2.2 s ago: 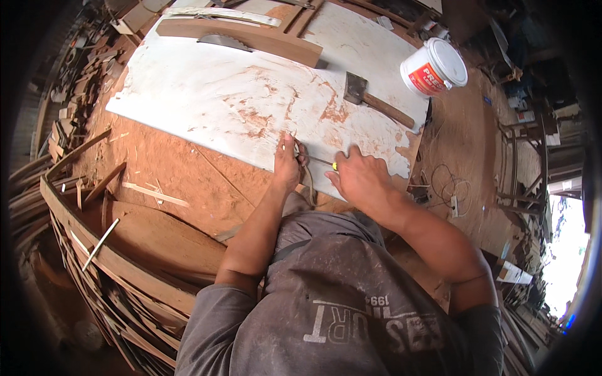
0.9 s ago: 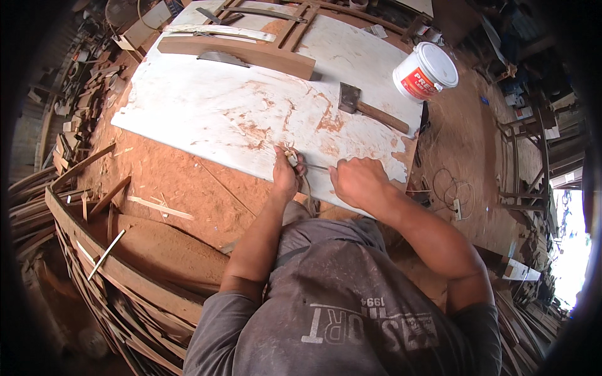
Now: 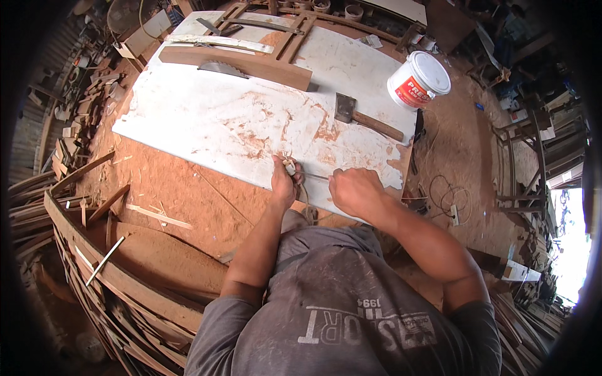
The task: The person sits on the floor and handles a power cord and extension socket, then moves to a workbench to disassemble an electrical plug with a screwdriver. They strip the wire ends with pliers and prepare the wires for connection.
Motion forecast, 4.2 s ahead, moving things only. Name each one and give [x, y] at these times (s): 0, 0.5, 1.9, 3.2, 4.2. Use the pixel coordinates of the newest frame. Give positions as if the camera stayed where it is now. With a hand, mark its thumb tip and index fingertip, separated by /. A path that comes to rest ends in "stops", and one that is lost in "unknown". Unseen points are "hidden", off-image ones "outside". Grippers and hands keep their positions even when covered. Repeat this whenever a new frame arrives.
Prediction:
yellow-handled screwdriver: [325, 179] [326, 179] [328, 178] [321, 160] [331, 180]
two-pin electrical plug on cord: [289, 165] [288, 165] [288, 165] [309, 166] [318, 174]
round white plug cover: [291, 169] [289, 169] [290, 170] [310, 170] [318, 176]
left hand: [272, 156]/[293, 161] [269, 156]/[293, 161] [269, 156]/[292, 161] [297, 153]/[315, 158] [316, 156]/[323, 172]
right hand: [335, 185]/[341, 178] [332, 184]/[339, 177] [336, 184]/[340, 174] [317, 173]/[321, 174] [328, 181]/[328, 174]

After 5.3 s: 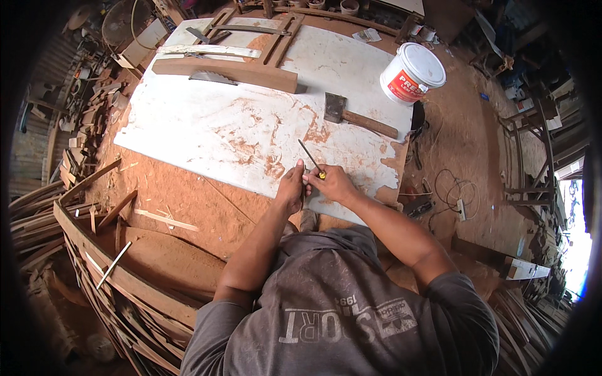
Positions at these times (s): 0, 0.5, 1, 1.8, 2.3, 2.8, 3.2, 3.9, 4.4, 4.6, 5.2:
yellow-handled screwdriver: [316, 164] [325, 152] [328, 141] [327, 146] [327, 146] [328, 145] [335, 148] [333, 181] [348, 205] [355, 215] [374, 170]
two-pin electrical plug on cord: [305, 175] [295, 176] [283, 175] [314, 190] [298, 183] [288, 199] [285, 192] [294, 161] [298, 175] [305, 182] [291, 156]
round white plug cover: [305, 179] [295, 180] [283, 178] [313, 193] [297, 186] [288, 203] [285, 197] [296, 169] [296, 180] [304, 190] [290, 163]
left hand: [299, 160]/[308, 173] [288, 162]/[300, 173] [291, 175]/[292, 167] [330, 197]/[322, 177] [301, 183]/[308, 176] [272, 183]/[298, 196] [266, 180]/[296, 185] [281, 146]/[296, 147] [317, 162]/[318, 174] [330, 180]/[325, 183] [315, 158]/[309, 160]
right hand: [308, 179]/[314, 181] [315, 165]/[318, 163] [329, 151]/[331, 142] [322, 178]/[328, 189] [317, 164]/[321, 181] [330, 157]/[342, 148] [336, 159]/[343, 153] [315, 199]/[312, 198] [322, 210]/[321, 212] [327, 215]/[329, 217] [343, 172]/[340, 160]

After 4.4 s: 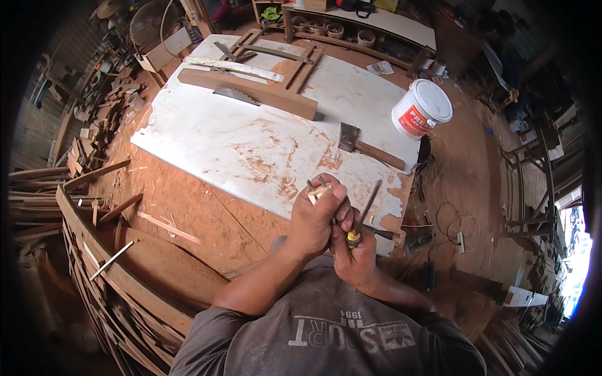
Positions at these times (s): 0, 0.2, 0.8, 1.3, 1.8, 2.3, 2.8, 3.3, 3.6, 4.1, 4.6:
yellow-handled screwdriver: [360, 224] [366, 233] [385, 194] [367, 133] [386, 141] [389, 150] [390, 169] [372, 159] [363, 163] [360, 162] [355, 162]
two-pin electrical plug on cord: [319, 193] [324, 200] [311, 177] [340, 160] [350, 172] [349, 179] [339, 175] [335, 175] [326, 178] [325, 176] [320, 177]
round white plug cover: [317, 197] [322, 207] [309, 184] [325, 206] [317, 212] [317, 217] [317, 216] [316, 219] hidden hidden hidden
left hand: [338, 183]/[337, 194] [347, 199]/[342, 203] [332, 180]/[326, 182] [346, 205]/[344, 201] [338, 198]/[342, 198] [338, 205]/[339, 207] [336, 203]/[333, 208] [333, 203]/[331, 204] [319, 183]/[324, 186] [318, 180]/[320, 192] [311, 184]/[316, 191]
right hand: [336, 227]/[334, 230] [339, 232]/[341, 234] [357, 195]/[354, 184] [344, 157]/[346, 158] [368, 152]/[356, 159] [371, 158]/[356, 167] [354, 182]/[348, 185] [348, 182]/[347, 188] [338, 186]/[338, 195] [335, 183]/[334, 189] [332, 182]/[328, 186]

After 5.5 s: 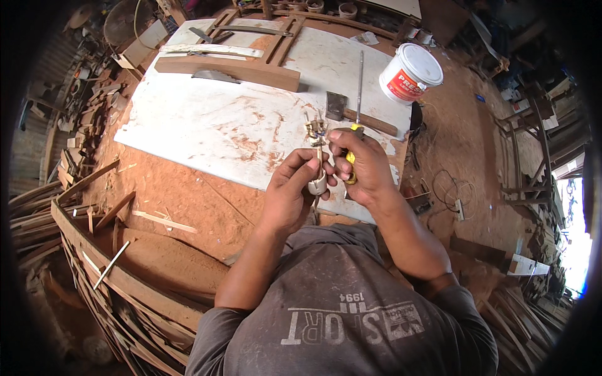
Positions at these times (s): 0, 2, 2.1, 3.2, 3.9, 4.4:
yellow-handled screwdriver: [357, 122] [320, 183] [321, 183] [355, 172] [397, 150] [385, 137]
two-pin electrical plug on cord: [316, 130] [265, 120] [265, 120] [281, 113] [343, 41] [333, 52]
round white plug cover: [317, 185] [305, 192] [305, 191] [313, 216] hidden hidden
left hand: [314, 160]/[322, 155] [274, 143]/[284, 130] [274, 143]/[284, 130] [290, 137]/[288, 124] [343, 65]/[331, 51] [329, 72]/[326, 65]
right hand: [339, 134]/[334, 143] [313, 189]/[310, 195] [313, 189]/[310, 195] [348, 178]/[338, 178] [390, 162]/[381, 155] [385, 156]/[380, 139]

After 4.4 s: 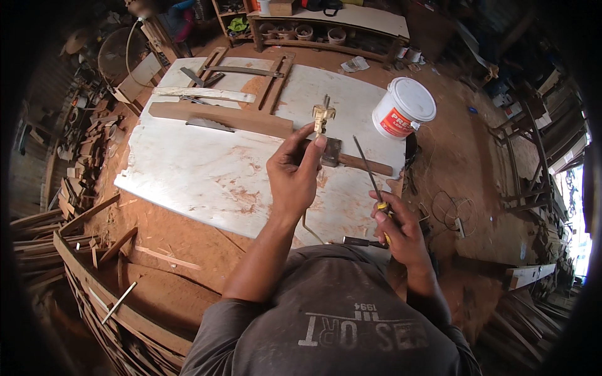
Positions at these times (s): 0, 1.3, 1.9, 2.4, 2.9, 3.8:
yellow-handled screwdriver: [378, 196] [363, 212] [347, 205] [345, 210] [338, 198] [342, 188]
two-pin electrical plug on cord: [323, 115] [301, 147] [269, 148] [275, 159] [268, 164] [276, 165]
left hand: [319, 139]/[316, 128] [302, 169]/[308, 154] [241, 140]/[279, 155] [251, 150]/[283, 169] [248, 156]/[278, 170] [257, 158]/[286, 171]
right hand: [378, 215]/[373, 197] [380, 228]/[367, 210] [365, 220]/[350, 204] [357, 213]/[342, 208] [351, 208]/[353, 201] [355, 200]/[365, 187]

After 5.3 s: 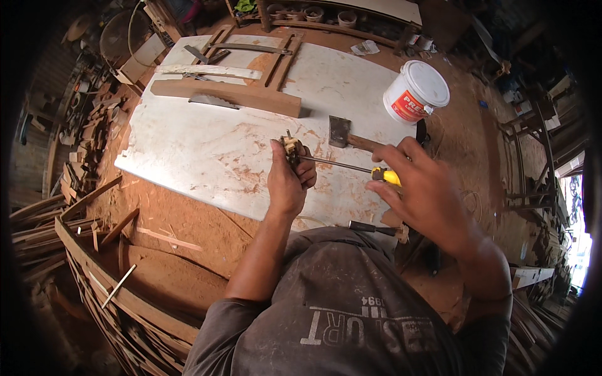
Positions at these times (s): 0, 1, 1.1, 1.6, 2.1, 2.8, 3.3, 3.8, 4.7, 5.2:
yellow-handled screwdriver: [363, 170] [359, 186] [359, 186] [359, 190] [351, 190] [349, 188] [350, 188] [353, 187] [346, 184] [330, 161]
two-pin electrical plug on cord: [291, 147] [290, 149] [289, 149] [289, 150] [279, 155] [269, 154] [277, 153] [281, 156] [277, 154] [298, 157]
left hand: [270, 139]/[301, 153] [268, 140]/[300, 157] [267, 140]/[300, 158] [267, 145]/[299, 161] [256, 156]/[288, 158] [246, 154]/[280, 160] [259, 154]/[287, 156] [261, 156]/[290, 159] [261, 152]/[292, 158] [274, 151]/[310, 149]
right hand: [380, 179]/[390, 174] [375, 200]/[383, 185] [375, 200]/[383, 185] [374, 196]/[376, 194] [364, 205]/[370, 190] [364, 200]/[371, 188] [368, 207]/[374, 194] [366, 195]/[372, 183] [360, 197]/[365, 182] [317, 174]/[317, 173]

